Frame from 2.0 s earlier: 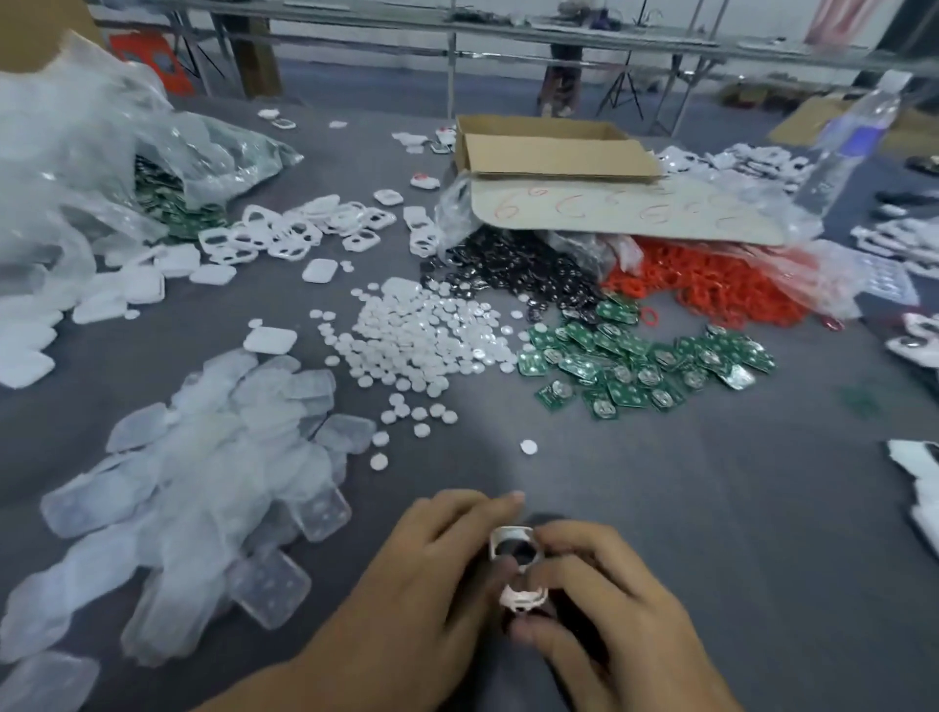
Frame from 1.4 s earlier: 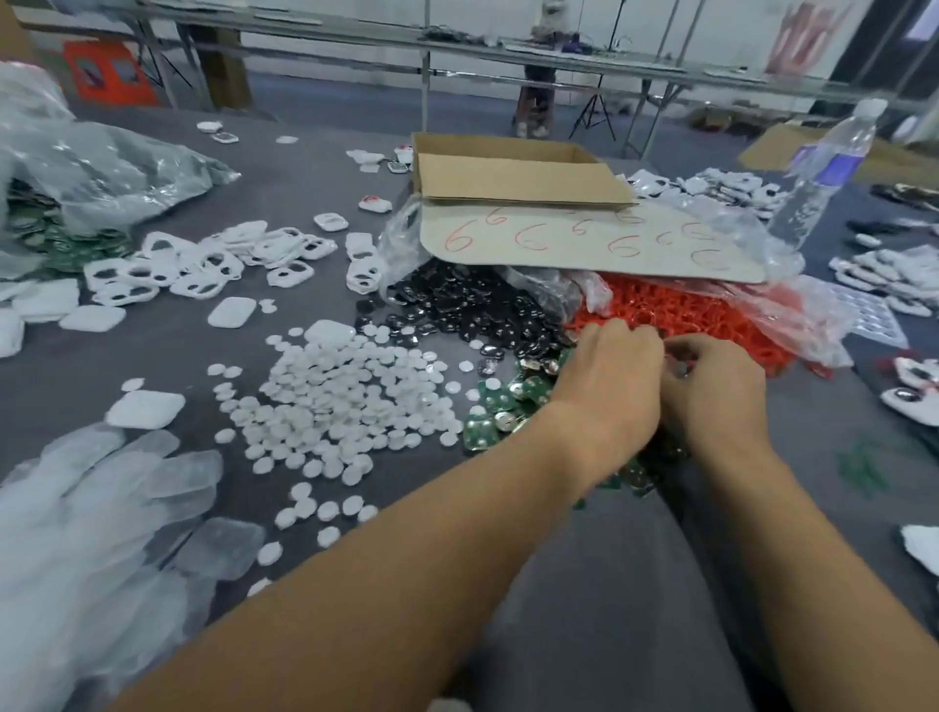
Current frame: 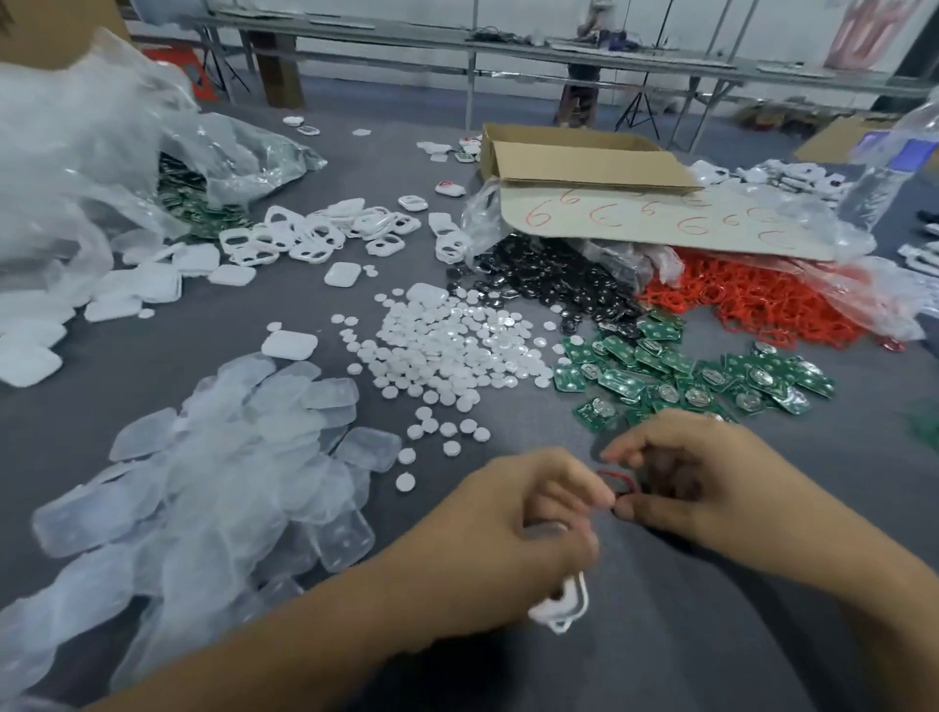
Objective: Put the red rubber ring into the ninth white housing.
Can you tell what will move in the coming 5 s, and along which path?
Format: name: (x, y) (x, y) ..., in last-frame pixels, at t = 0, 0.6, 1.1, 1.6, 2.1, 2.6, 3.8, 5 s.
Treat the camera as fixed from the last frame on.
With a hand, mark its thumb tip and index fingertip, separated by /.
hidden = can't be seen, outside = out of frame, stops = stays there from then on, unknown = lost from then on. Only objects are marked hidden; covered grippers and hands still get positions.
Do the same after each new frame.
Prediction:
white plastic housing: (559, 595) (559, 595) (559, 595) (559, 595) (530, 581) (537, 576) (537, 573) (555, 521)
red rubber ring: (616, 482) (577, 469) (572, 468) (560, 470) (540, 505) (508, 542) (508, 545) (537, 505)
left hand: (593, 540)/(613, 513) (572, 475)/(568, 452) (562, 466)/(571, 459) (547, 461)/(547, 461) (540, 574)/(540, 440) (514, 621)/(546, 457) (516, 622)/(528, 475) (511, 516)/(543, 484)
right hand: (613, 511)/(610, 473) (583, 495)/(576, 473) (587, 481)/(581, 429) (544, 486)/(550, 447) (544, 521)/(534, 488) (509, 575)/(491, 542) (490, 559)/(504, 550) (555, 538)/(530, 526)

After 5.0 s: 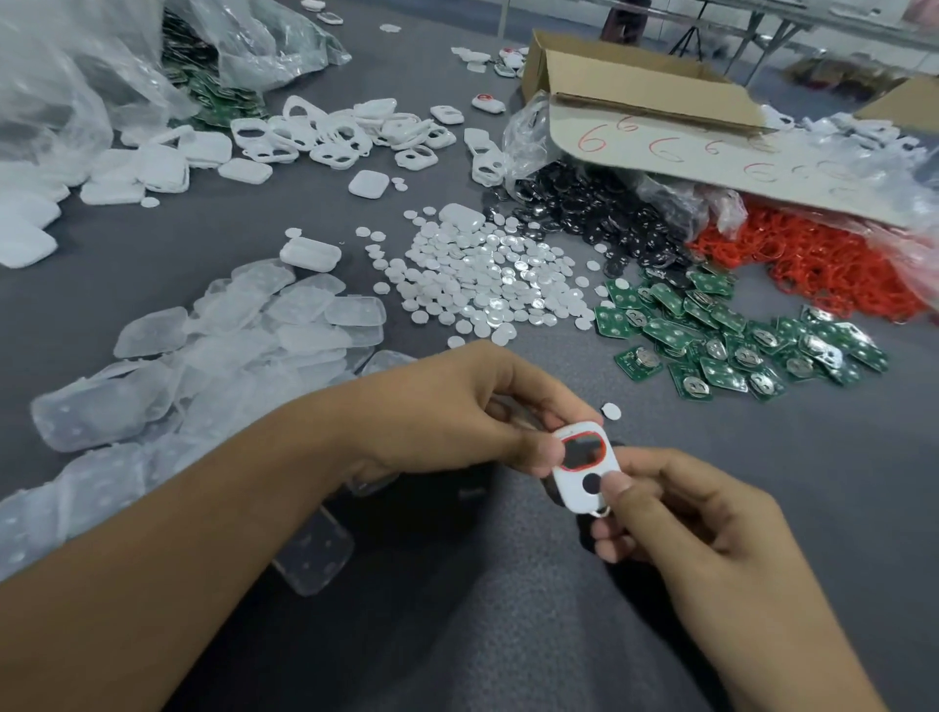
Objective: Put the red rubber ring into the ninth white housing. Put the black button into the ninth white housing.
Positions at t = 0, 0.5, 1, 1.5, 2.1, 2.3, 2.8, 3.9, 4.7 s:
white plastic housing: (585, 468) (584, 467) (580, 467) (586, 447) (598, 434) (595, 431) (591, 429) (622, 444) (603, 457)
red rubber ring: (582, 449) (584, 444) (582, 446) (583, 439) (596, 421) (601, 415) (595, 425) (626, 425) hidden
left hand: (551, 458)/(586, 428) (550, 464)/(593, 424) (557, 458)/(590, 422) (563, 454)/(600, 410) (600, 433)/(625, 398) (601, 431)/(619, 382) (593, 447)/(608, 396) (591, 449)/(620, 397) (616, 451)/(614, 422)
right hand: (603, 484)/(578, 470) (611, 457)/(577, 449) (607, 438)/(573, 441) (614, 456)/(591, 441) (624, 435)/(610, 419) (626, 428)/(607, 394) (606, 435)/(599, 404) (621, 439)/(631, 382) (572, 461)/(604, 443)

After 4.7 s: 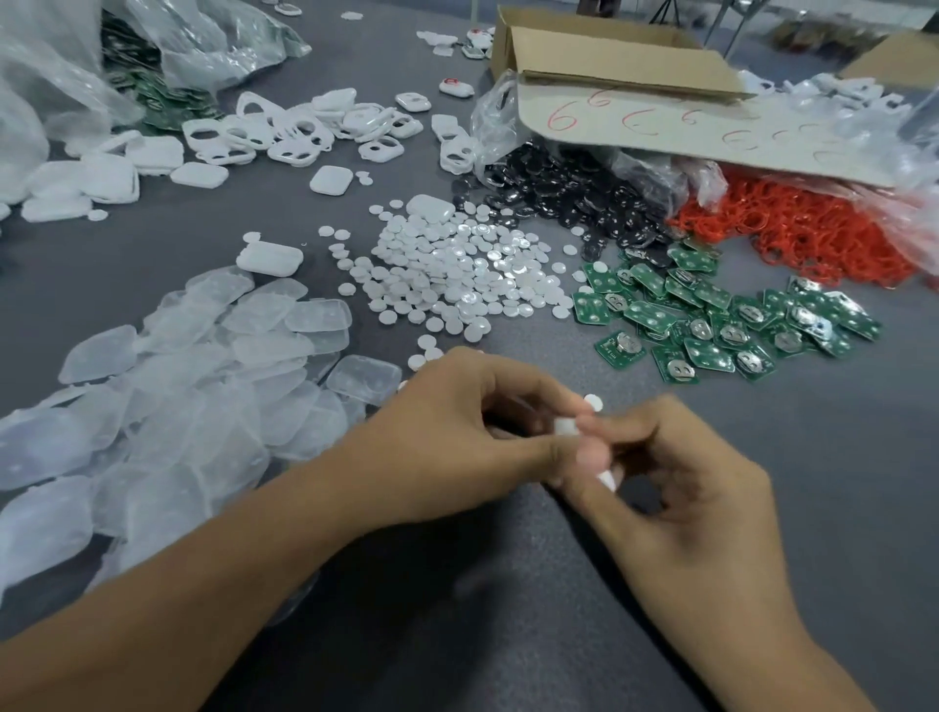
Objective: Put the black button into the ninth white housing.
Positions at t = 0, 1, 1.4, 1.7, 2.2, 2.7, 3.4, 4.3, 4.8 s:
white plastic housing: (584, 452) (564, 481) (556, 492) (556, 492) (562, 496) (561, 494) (560, 495) (550, 452) (550, 453)
red rubber ring: hidden hidden (555, 472) (555, 472) (554, 480) hidden hidden (544, 436) (543, 437)
black button: hidden (587, 232) (636, 242) (637, 328) (561, 457) (561, 470) (555, 469) (544, 434) (543, 435)
small white round button: (593, 402) (593, 402) (593, 402) (593, 402) (593, 402) (593, 402) (593, 402) (591, 414) (598, 427)
left hand: (593, 447)/(592, 415) (557, 229)/(579, 224) (616, 264)/(618, 214) (620, 376)/(617, 309) (619, 584)/(600, 372) (595, 564)/(587, 386) (592, 564)/(596, 402) (581, 517)/(566, 397) (578, 514)/(563, 402)
right hand: (549, 461)/(580, 440) (583, 240)/(586, 228) (652, 281)/(643, 225) (626, 367)/(655, 305) (571, 463)/(559, 442) (569, 482)/(572, 470) (562, 502)/(568, 476) (601, 435)/(615, 437) (600, 448)/(582, 436)

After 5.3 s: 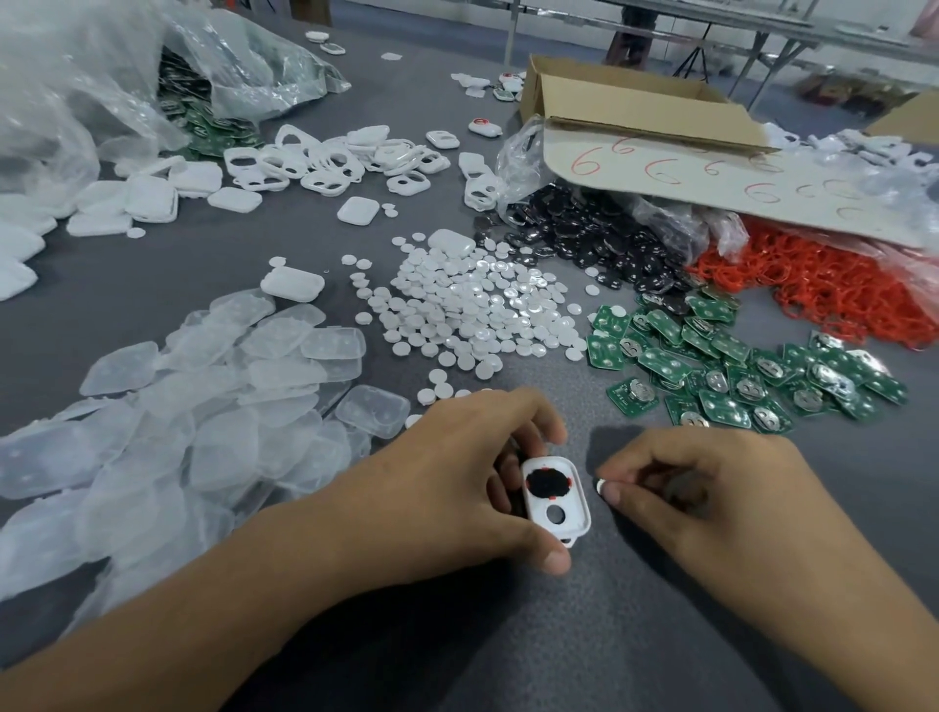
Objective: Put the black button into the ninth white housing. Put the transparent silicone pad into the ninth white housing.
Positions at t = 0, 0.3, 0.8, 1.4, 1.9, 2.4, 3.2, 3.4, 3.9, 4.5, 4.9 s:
white plastic housing: (556, 499) (556, 499) (547, 495) (537, 486) (538, 479) (546, 484) stops
small white round button: (602, 486) (581, 491) hidden hidden hidden hidden hidden hidden hidden hidden hidden
transparent silicone pad: hidden hidden hidden hidden hidden hidden hidden hidden (434, 308) (570, 400) (564, 400)
left hand: (578, 571)/(571, 450) (582, 572)/(575, 446) (578, 574)/(578, 449) (577, 575)/(576, 462) (573, 548)/(582, 444) (575, 556)/(580, 416) (308, 318)/(324, 307) (306, 323)/(327, 317) (426, 308)/(427, 315) (560, 431)/(561, 436) (538, 395)/(539, 405)
right hand: (603, 504)/(609, 504) (590, 505)/(591, 499) (550, 513)/(570, 519) (549, 515)/(566, 511) (552, 494)/(576, 503) (583, 441)/(597, 442) (367, 346)/(362, 336) (362, 333)/(337, 336) (440, 317)/(447, 296) (592, 388)/(580, 353) (591, 418)/(567, 364)

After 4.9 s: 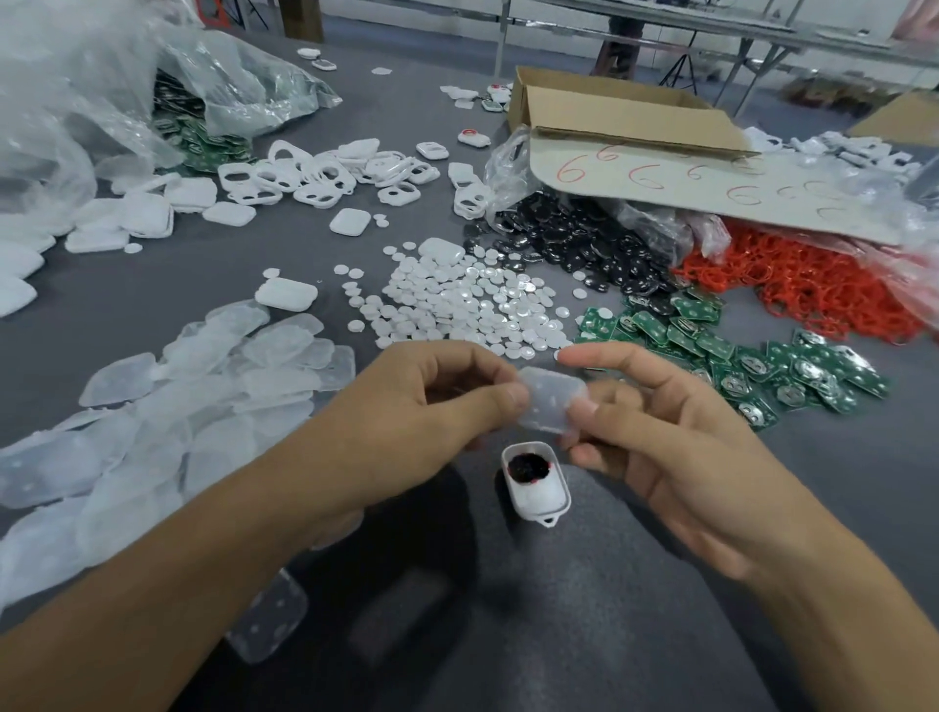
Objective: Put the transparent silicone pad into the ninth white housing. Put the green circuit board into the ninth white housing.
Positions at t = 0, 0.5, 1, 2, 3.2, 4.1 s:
transparent silicone pad: (549, 399) (551, 433) (565, 429) (535, 477) (533, 479) (525, 481)
left hand: (523, 395)/(525, 405) (539, 410)/(538, 384) (568, 559)/(559, 393) (558, 548)/(561, 409) (553, 547)/(554, 415) (599, 396)/(609, 382)
right hand: (573, 416)/(552, 364) (560, 414)/(541, 398) (570, 414)/(558, 415) (533, 457)/(541, 453) (582, 415)/(568, 402) (611, 404)/(646, 384)

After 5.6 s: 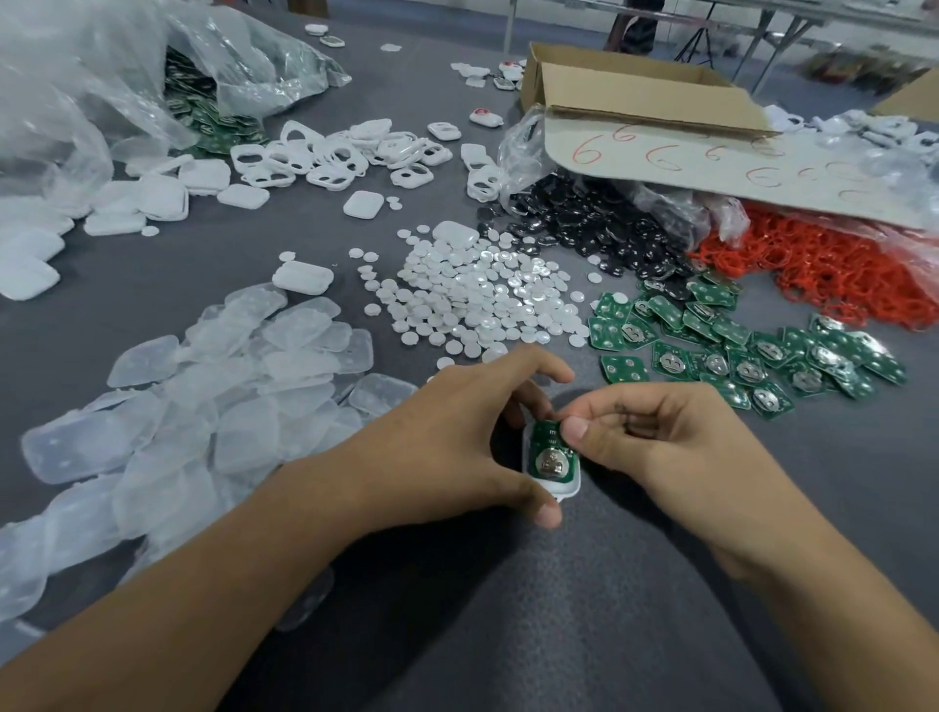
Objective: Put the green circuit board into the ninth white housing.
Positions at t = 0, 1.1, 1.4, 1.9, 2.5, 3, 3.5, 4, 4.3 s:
left hand: (571, 522)/(580, 379) (572, 521)/(578, 389) (573, 522)/(578, 395) (570, 522)/(577, 401) (571, 524)/(580, 408) (572, 520)/(577, 412) (564, 387)/(550, 303) (241, 190)/(243, 185) (227, 195)/(233, 195)
right hand: (559, 432)/(556, 431) (545, 480)/(545, 451) (549, 483)/(549, 465) (547, 481)/(548, 467) (546, 482)/(543, 470) (553, 479)/(553, 452) (535, 387)/(549, 357) (266, 211)/(261, 214) (264, 191)/(265, 199)

